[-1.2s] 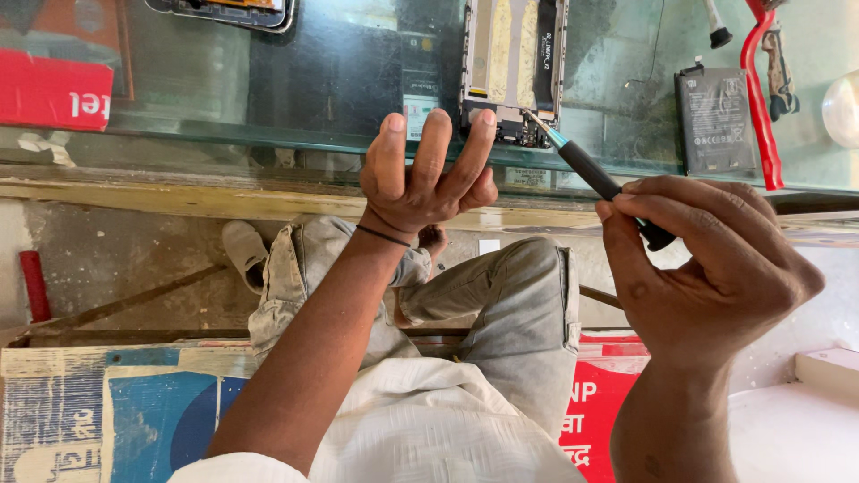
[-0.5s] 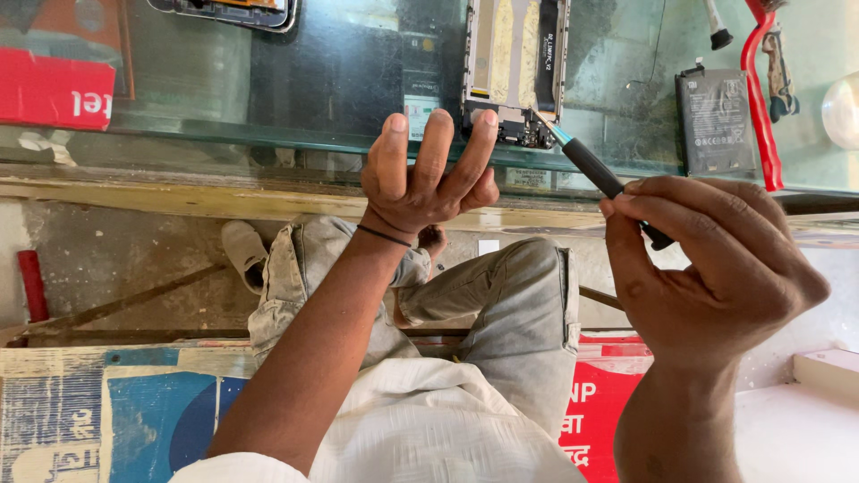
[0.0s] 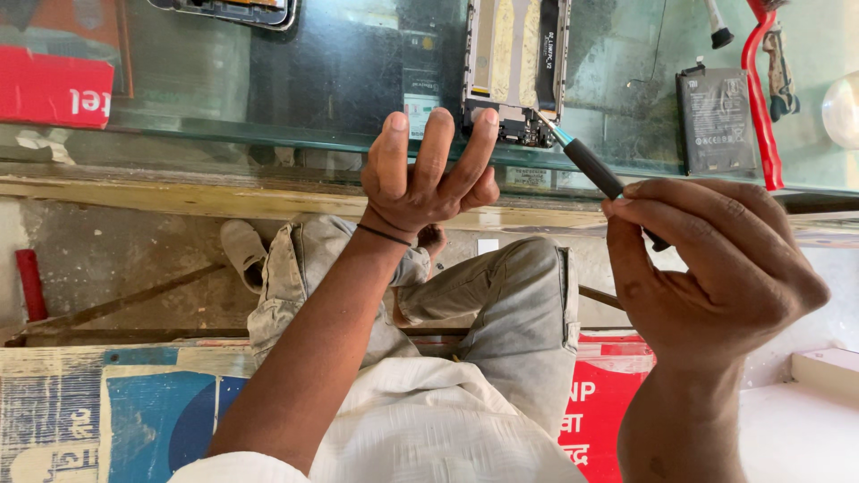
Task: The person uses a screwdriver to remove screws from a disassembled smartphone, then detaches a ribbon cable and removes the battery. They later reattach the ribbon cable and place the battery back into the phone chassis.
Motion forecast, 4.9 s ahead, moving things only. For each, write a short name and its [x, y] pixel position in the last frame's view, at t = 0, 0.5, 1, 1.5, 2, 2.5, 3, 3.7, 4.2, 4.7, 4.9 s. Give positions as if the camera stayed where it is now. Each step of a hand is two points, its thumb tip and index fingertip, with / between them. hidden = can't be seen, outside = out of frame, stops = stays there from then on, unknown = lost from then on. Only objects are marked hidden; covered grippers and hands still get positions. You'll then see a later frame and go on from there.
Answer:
black and teal precision screwdriver: [600, 176] [602, 166] [607, 155] [608, 150] [608, 149] [606, 150] [608, 150] [630, 147] [615, 138] stops
left hand: [484, 172]/[495, 114] [484, 162]/[493, 103] [494, 129]/[491, 96] [493, 137]/[493, 95] [495, 137]/[495, 95] stops
right hand: [625, 191]/[630, 205] [623, 183]/[640, 194] [627, 170]/[648, 174] [635, 161]/[643, 178] [637, 157]/[639, 177] [635, 156]/[638, 176] [643, 156]/[636, 178] [668, 152]/[691, 149] [655, 142]/[664, 145] stops

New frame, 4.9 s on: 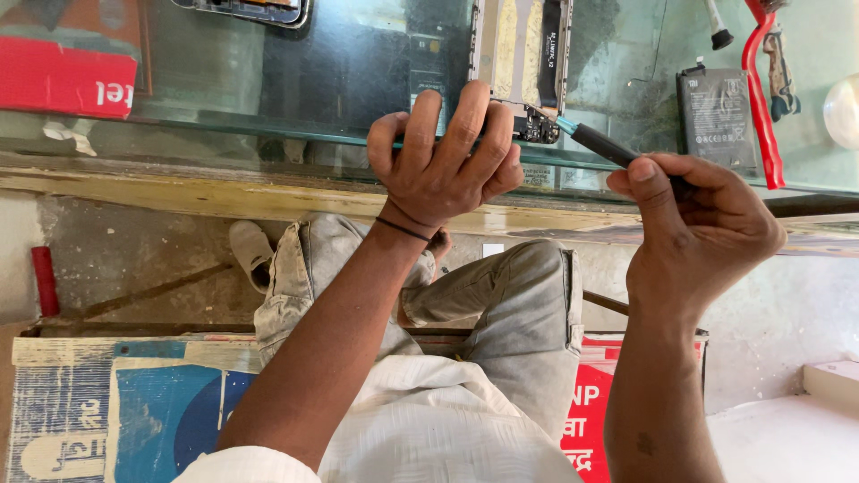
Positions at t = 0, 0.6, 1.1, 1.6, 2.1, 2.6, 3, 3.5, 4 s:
black and teal precision screwdriver: [609, 149] [612, 155] [646, 155] [664, 56] [615, 54] [610, 57] [617, 59] stops
right hand: [645, 153]/[656, 157] [642, 159]/[660, 157] [683, 160]/[717, 152] [699, 52]/[801, 2] [656, 62]/[746, 10] [651, 55]/[763, 10] [660, 47]/[749, 22] [656, 34]/[744, 22] [655, 38]/[735, 34]

